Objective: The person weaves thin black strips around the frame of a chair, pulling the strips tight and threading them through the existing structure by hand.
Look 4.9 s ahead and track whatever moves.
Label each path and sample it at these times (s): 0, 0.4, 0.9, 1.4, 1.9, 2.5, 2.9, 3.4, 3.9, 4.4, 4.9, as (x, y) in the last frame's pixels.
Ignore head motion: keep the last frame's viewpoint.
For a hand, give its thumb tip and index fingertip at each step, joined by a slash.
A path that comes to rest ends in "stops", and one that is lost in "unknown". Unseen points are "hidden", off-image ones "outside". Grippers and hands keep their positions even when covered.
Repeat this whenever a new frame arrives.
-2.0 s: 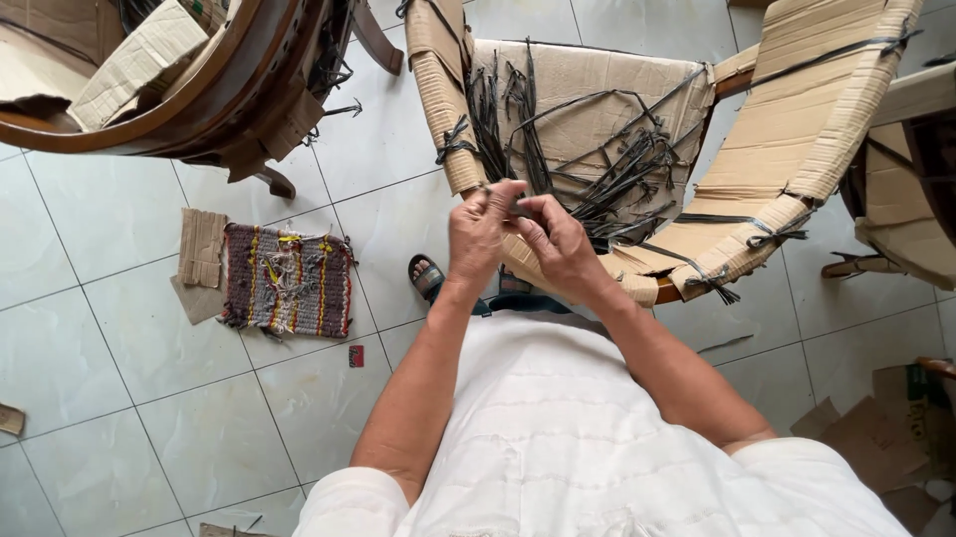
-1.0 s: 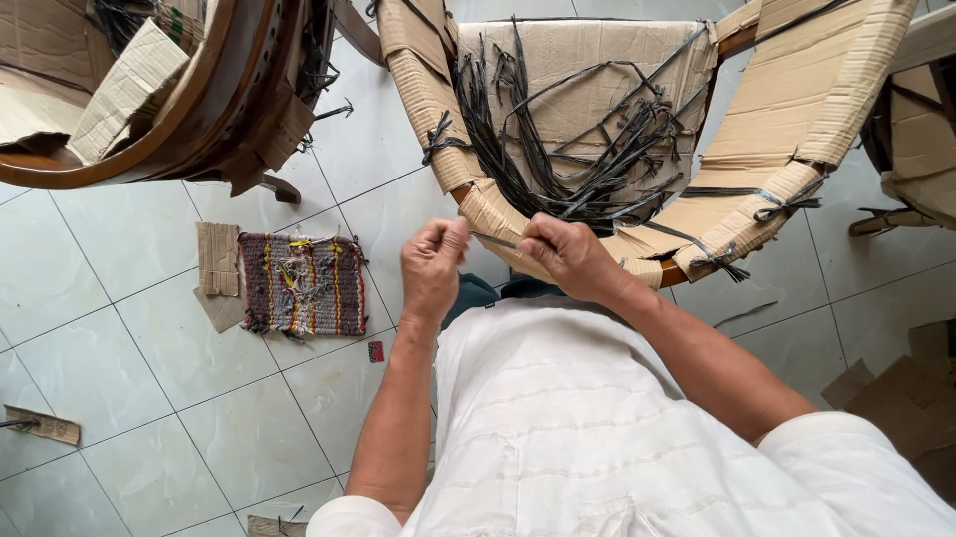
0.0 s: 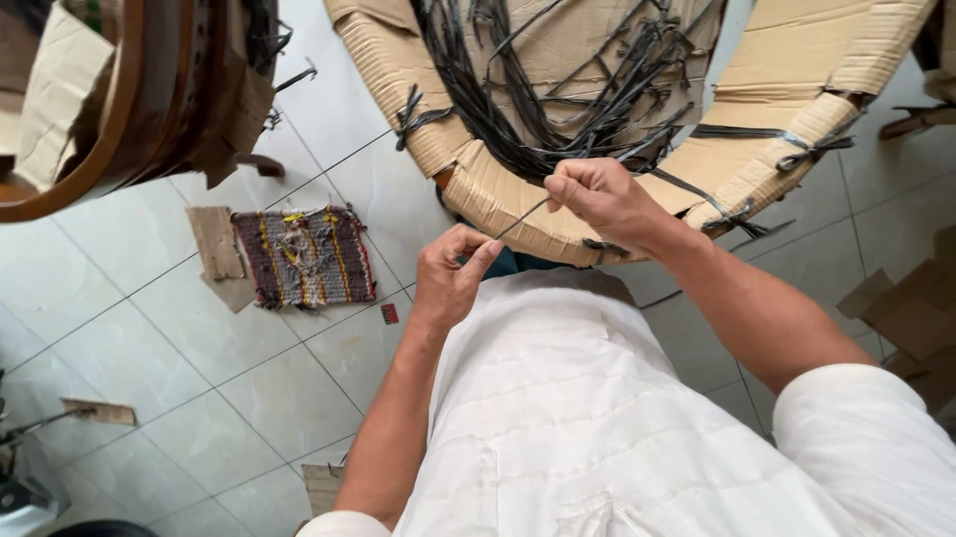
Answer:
thin black plastic strip: (521, 219) (595, 63) (524, 153) (518, 166) (511, 178) (469, 223) (496, 203) (503, 214) (464, 221) stops
left hand: (499, 242)/(497, 251) (448, 237)/(439, 259) (430, 289)/(437, 297) (458, 272)/(465, 269) (483, 181)/(495, 176) (439, 243)/(444, 244) (469, 229)/(477, 229) (503, 213)/(509, 196) (488, 215)/(513, 213) (477, 211)/(507, 229) (470, 207)/(490, 204)
right hand: (551, 177)/(554, 209) (614, 65)/(615, 83) (524, 161)/(529, 165) (504, 179)/(511, 181) (531, 172)/(540, 171) (539, 159)/(548, 170) (521, 206)/(530, 214) (500, 241)/(512, 245) (523, 168)/(507, 175) (487, 212)/(494, 221) (484, 202)/(492, 214)

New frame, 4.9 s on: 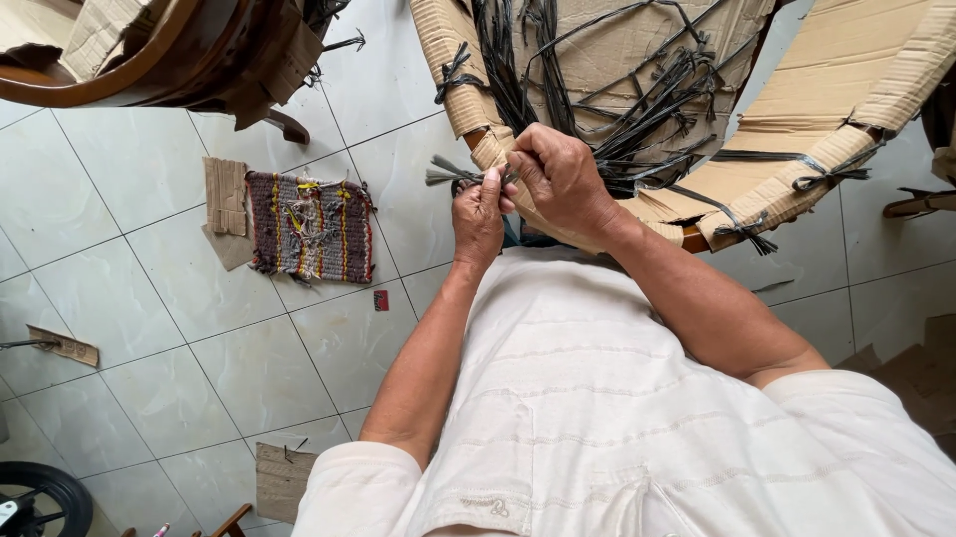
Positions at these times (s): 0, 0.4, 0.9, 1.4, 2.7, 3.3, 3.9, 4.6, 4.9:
thin black plastic strip: (478, 178) (527, 163) (529, 162) (515, 172) (513, 179) (508, 181) (504, 176) (504, 196) (511, 190)
left hand: (491, 170)/(510, 174) (499, 170)/(510, 164) (506, 174)/(509, 193) (501, 170)/(512, 186) (503, 161)/(497, 191) (495, 153)/(504, 190) (496, 188)/(486, 167) (489, 181)/(495, 173) (518, 199)/(512, 203)
right hand: (511, 148)/(516, 163) (559, 125)/(557, 144) (595, 128)/(587, 83) (528, 175)/(516, 165) (526, 183)/(526, 189) (508, 181)/(511, 176) (510, 180)/(512, 178) (513, 194)/(515, 193) (513, 189)/(514, 191)

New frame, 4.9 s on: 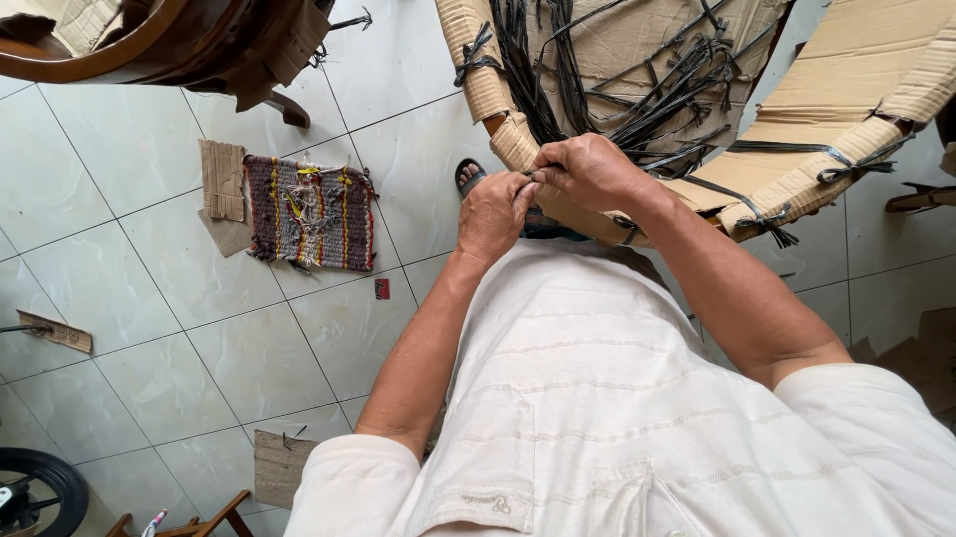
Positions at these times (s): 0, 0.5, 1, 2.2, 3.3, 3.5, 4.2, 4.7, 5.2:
thin black plastic strip: (532, 176) (523, 170) (536, 157) (531, 144) (509, 139) (512, 136) (515, 139) (519, 138) (511, 140)
left hand: (538, 186)/(532, 190) (510, 180)/(512, 195) (509, 189)/(503, 207) (536, 154)/(540, 156) (525, 145)/(521, 142) (523, 145)/(507, 132) (513, 159)/(505, 121) (523, 167)/(511, 126) (518, 170)/(504, 128)
right hand: (535, 175)/(536, 177) (539, 155)/(543, 153) (551, 120)/(570, 122) (566, 82)/(545, 91) (537, 143)/(538, 152) (535, 144)/(533, 148) (528, 152)/(521, 147) (532, 145)/(525, 138) (527, 161)/(519, 157)

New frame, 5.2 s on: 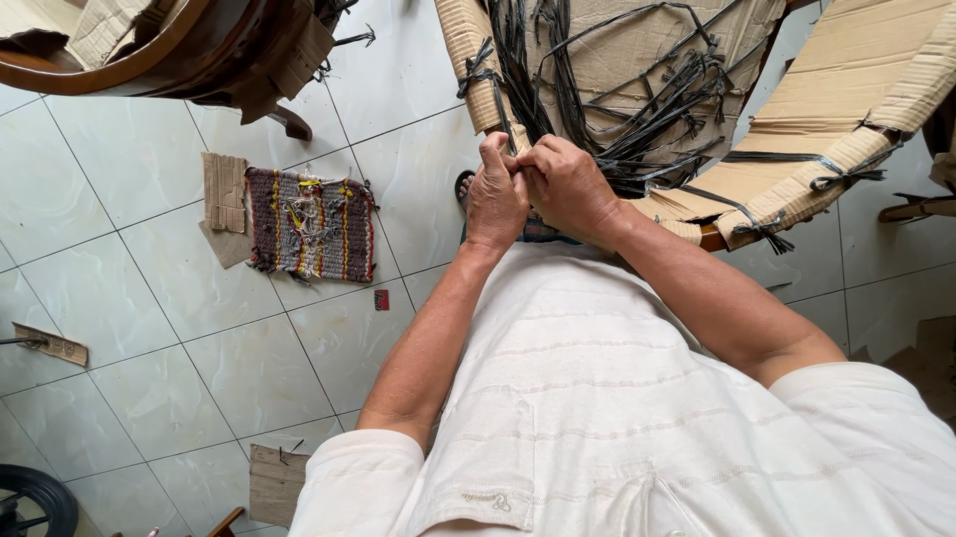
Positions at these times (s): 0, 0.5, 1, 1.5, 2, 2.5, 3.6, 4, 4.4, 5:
thin black plastic strip: (512, 149) (522, 157) (522, 172) (525, 170) stops
left hand: (518, 179)/(505, 137) (513, 177)/(512, 152) (525, 182)/(515, 175) (519, 175)/(515, 176) (514, 195)/(512, 193) (525, 189)/(517, 200) (435, 338)/(434, 349) (446, 280)/(444, 280) (464, 300)/(465, 300) (465, 276)/(460, 270)
right hand: (527, 170)/(520, 166) (523, 172)/(529, 173) (528, 167)/(528, 173) (526, 169)/(526, 170) (526, 149)/(540, 154) (537, 152)/(543, 159) (578, 228)/(586, 183) (565, 239)/(582, 215) stops

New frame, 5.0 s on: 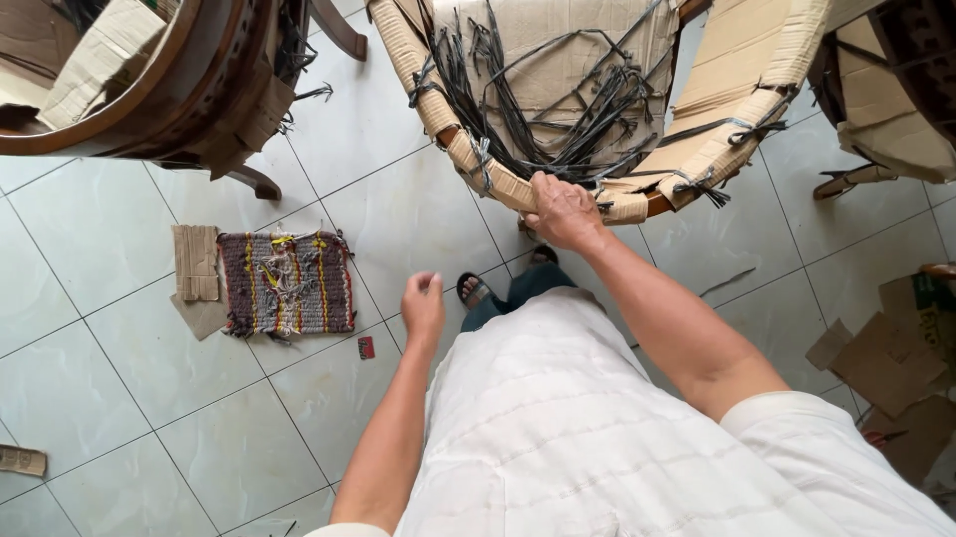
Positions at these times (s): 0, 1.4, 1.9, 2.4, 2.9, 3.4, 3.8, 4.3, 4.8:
long black plastic strip: (589, 31) (589, 31) (564, 42) (630, 31) (637, 155) (635, 176) (719, 147) (757, 127) (758, 95)
left hand: (438, 277)/(433, 275) (491, 167)/(466, 176) (493, 170)/(466, 180) (494, 164)/(457, 176) (623, 139)/(640, 150) (602, 111)/(624, 130) (629, 85)/(646, 99) (683, 94)/(686, 103) (826, 166)/(796, 148)
right hand: (527, 218)/(539, 196) (480, 127)/(477, 109) (512, 91)/(509, 90) outside (715, 127)/(711, 111) (753, 169)/(735, 184) (903, 130)/(890, 159) outside/(946, 158) (915, 104)/(904, 117)

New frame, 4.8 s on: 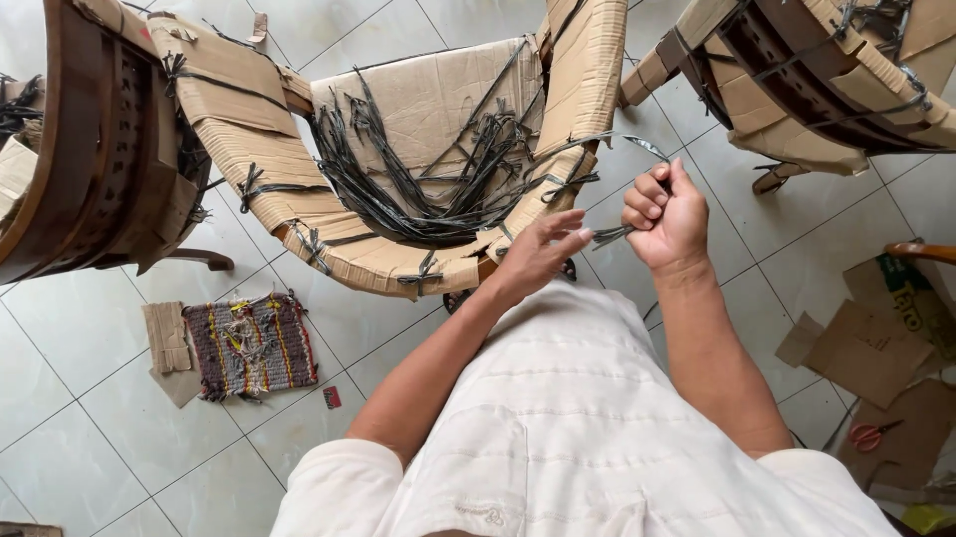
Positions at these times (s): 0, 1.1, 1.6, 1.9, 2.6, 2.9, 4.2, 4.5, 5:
long black plastic strip: (597, 137) (645, 159) (583, 243) (619, 206) (623, 172) (645, 183) (695, 228) (695, 258) (661, 207)
left hand: (592, 233)/(584, 210) (630, 222)/(622, 245) (597, 175)/(609, 175) (645, 191)/(651, 217) (566, 136)/(568, 166) (556, 128)/(561, 154) (558, 137)/(558, 157) (651, 155)/(640, 149) (678, 147)/(677, 151)
right hand: (676, 158)/(662, 175) (661, 196)/(614, 193) (595, 248)/(599, 275) (653, 203)/(619, 202) (799, 175)/(777, 181) (824, 206)/(804, 209) outside/(948, 276) (868, 213)/(874, 219) (696, 166)/(688, 184)

